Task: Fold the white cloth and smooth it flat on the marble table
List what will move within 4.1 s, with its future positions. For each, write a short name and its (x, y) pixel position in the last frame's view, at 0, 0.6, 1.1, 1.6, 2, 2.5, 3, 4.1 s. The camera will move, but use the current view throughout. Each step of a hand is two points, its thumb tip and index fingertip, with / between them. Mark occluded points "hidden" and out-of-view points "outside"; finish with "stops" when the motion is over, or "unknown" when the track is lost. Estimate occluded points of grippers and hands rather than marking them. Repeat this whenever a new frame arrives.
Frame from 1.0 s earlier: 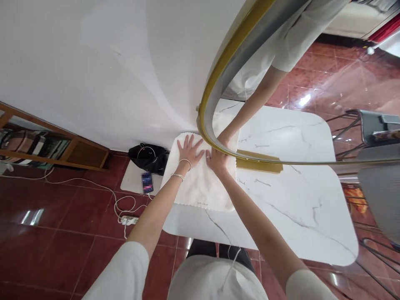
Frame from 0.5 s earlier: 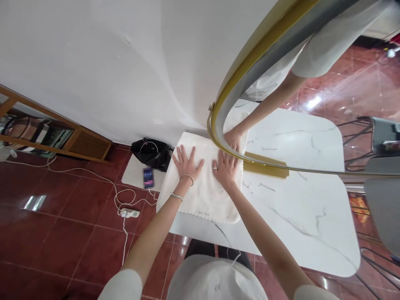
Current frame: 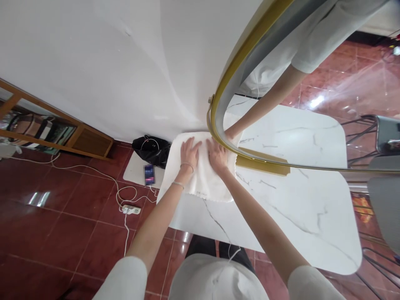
white cloth: (202, 171) (197, 167) (192, 190) (190, 183) (197, 193) (243, 205) (235, 212) hidden
left hand: (197, 149)/(199, 142) (200, 174)/(194, 159) (189, 212)/(183, 197) (176, 185)/(174, 178) (187, 206)/(183, 190) (231, 201)/(227, 187) (218, 170)/(211, 168) unknown
right hand: (212, 148)/(209, 142) (197, 147)/(201, 135) (194, 219)/(193, 198) (189, 204)/(189, 185) (194, 238)/(194, 209) (242, 236)/(241, 212) (240, 241)/(235, 220) unknown

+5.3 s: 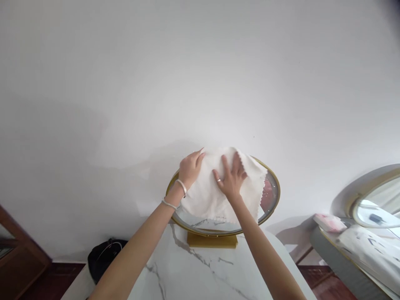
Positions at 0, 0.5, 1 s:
left hand: (205, 155)/(207, 153) (208, 163)/(208, 153) (190, 174)/(195, 160)
right hand: (215, 171)/(222, 158) (214, 158)/(218, 152) (217, 160)/(224, 150)

